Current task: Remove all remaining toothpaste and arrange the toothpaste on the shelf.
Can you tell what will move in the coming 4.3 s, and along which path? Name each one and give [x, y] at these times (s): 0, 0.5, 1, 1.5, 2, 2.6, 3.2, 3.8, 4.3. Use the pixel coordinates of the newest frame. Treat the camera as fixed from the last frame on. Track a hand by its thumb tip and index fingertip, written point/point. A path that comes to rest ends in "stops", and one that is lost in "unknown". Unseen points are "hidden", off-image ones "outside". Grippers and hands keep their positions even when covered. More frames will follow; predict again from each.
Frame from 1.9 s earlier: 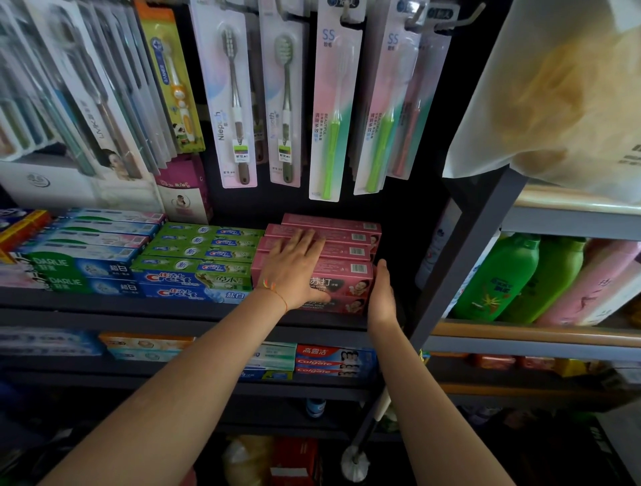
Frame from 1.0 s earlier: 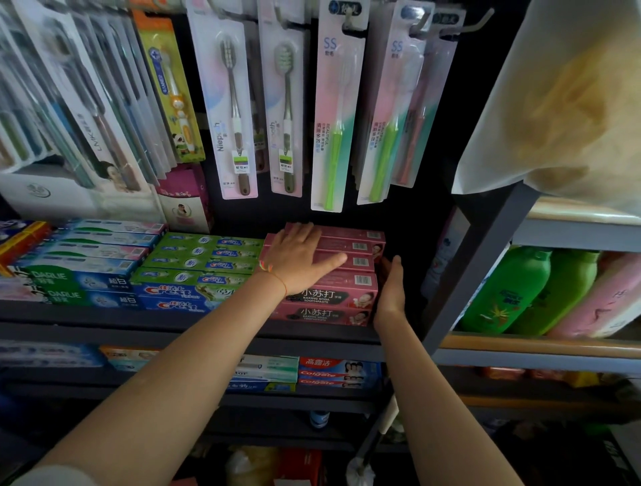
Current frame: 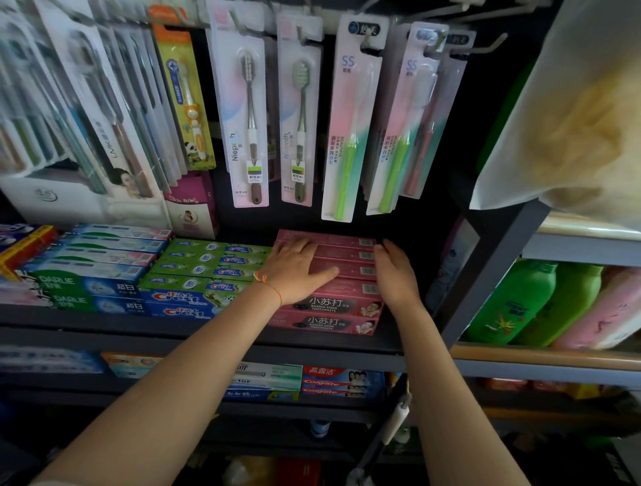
left hand: [336, 266]/[316, 239] [309, 264]/[301, 238] [302, 316]/[302, 276] [294, 315]/[300, 280] [295, 314]/[300, 279] [291, 333]/[295, 328] [292, 336]/[295, 348] [226, 413]/[231, 421] [45, 448]/[49, 448]
right hand: [374, 244]/[372, 242] [333, 263]/[343, 242] [345, 319]/[386, 288] [373, 320]/[381, 317] [375, 317]/[379, 316] [369, 323]/[383, 317] [363, 329]/[363, 338] [265, 423]/[268, 435] [116, 441]/[115, 432]

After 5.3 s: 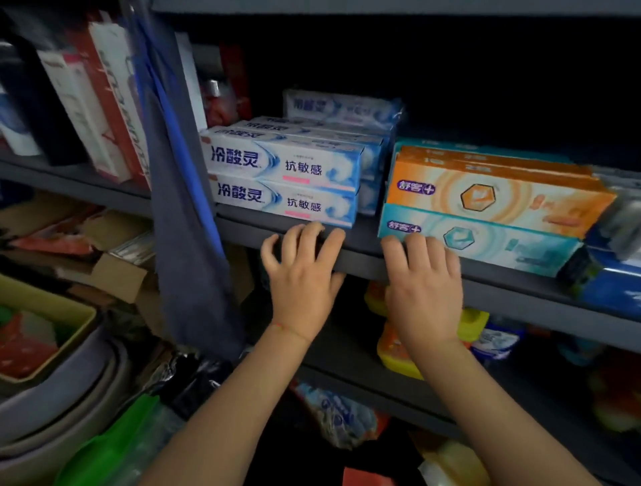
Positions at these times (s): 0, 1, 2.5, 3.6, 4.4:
stack of white and blue toothpaste boxes: [283, 175] [270, 173] [278, 170] [281, 170] [284, 176]
left hand: [332, 278]/[333, 236] [312, 225]/[262, 180] [293, 214]/[276, 195] [304, 224]/[293, 187] [311, 226]/[297, 188]
right hand: [407, 257]/[400, 245] [302, 212]/[299, 131] [306, 217]/[324, 144] [328, 222]/[321, 141] [329, 194]/[324, 142]

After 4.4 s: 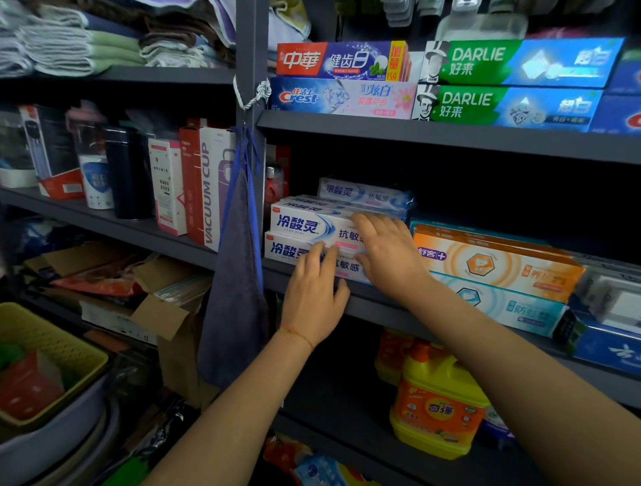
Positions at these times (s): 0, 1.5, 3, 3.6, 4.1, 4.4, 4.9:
left hand: [341, 281]/[332, 249] [345, 278]/[327, 236] [364, 265]/[345, 213] [367, 262]/[342, 216] [369, 260]/[346, 212] [374, 261]/[347, 207] [354, 263]/[338, 210]
right hand: [358, 255]/[357, 216] [348, 247]/[348, 206] [345, 204]/[347, 219] [342, 202]/[346, 213] [350, 207]/[351, 217] [412, 215]/[412, 220] [384, 256]/[384, 232]

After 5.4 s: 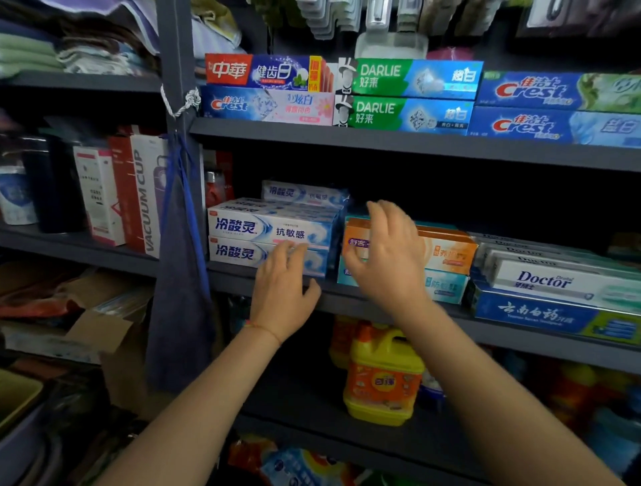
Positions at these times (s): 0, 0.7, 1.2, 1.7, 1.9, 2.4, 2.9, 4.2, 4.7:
orange toothpaste box: [416, 248] [400, 244] [417, 246] [413, 247] [407, 245] [403, 244] [394, 243] stops
teal toothpaste box: [426, 284] [403, 280] [416, 279] [413, 279] [406, 279] [400, 279] [392, 277] stops
left hand: [313, 281]/[304, 248] [355, 287]/[349, 270] [376, 268]/[373, 216] [393, 271]/[390, 222] [366, 277]/[354, 225] [357, 288]/[331, 248] [358, 289]/[332, 248] [357, 277]/[335, 238] [386, 274]/[376, 220]
right hand: [348, 243]/[372, 203] [397, 281]/[398, 217] [419, 246]/[467, 210] [427, 266]/[449, 257] [430, 264]/[445, 257] [425, 261]/[451, 253] [420, 261]/[439, 254] [403, 251]/[460, 218] [396, 265]/[440, 250]

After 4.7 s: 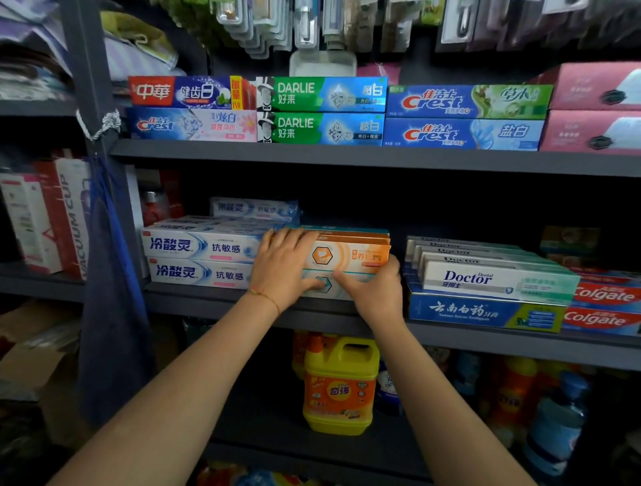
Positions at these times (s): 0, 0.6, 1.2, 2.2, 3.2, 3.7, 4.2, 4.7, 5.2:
left hand: [327, 282]/[314, 229] [325, 278]/[315, 229] [303, 295]/[273, 258] [334, 280]/[322, 229] [335, 280]/[322, 230] [261, 260]/[238, 220] [274, 273]/[250, 224] [276, 264]/[256, 224] [270, 273]/[257, 223]
right hand: [335, 273]/[379, 255] [349, 284]/[379, 261] [350, 283]/[380, 258] [347, 249]/[383, 246] [347, 250]/[380, 248] [270, 246]/[283, 204] [270, 269]/[294, 234] [280, 269]/[288, 231] [276, 255]/[284, 223]

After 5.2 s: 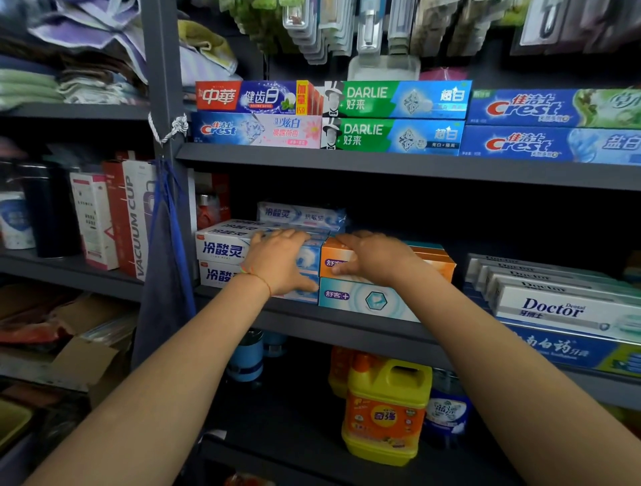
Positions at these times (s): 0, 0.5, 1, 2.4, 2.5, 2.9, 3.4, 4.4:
left hand: [320, 285]/[309, 232] [325, 287]/[306, 235] [325, 290]/[306, 234] [325, 288]/[312, 230] [324, 288]/[312, 230] [326, 288]/[313, 229] [317, 304]/[295, 278] [283, 289]/[229, 267]
right hand: [328, 267]/[336, 233] [337, 290]/[337, 235] [335, 289]/[341, 233] [329, 269]/[337, 229] [330, 269]/[338, 231] [329, 269]/[338, 232] [412, 311]/[431, 294] [308, 288]/[307, 240]

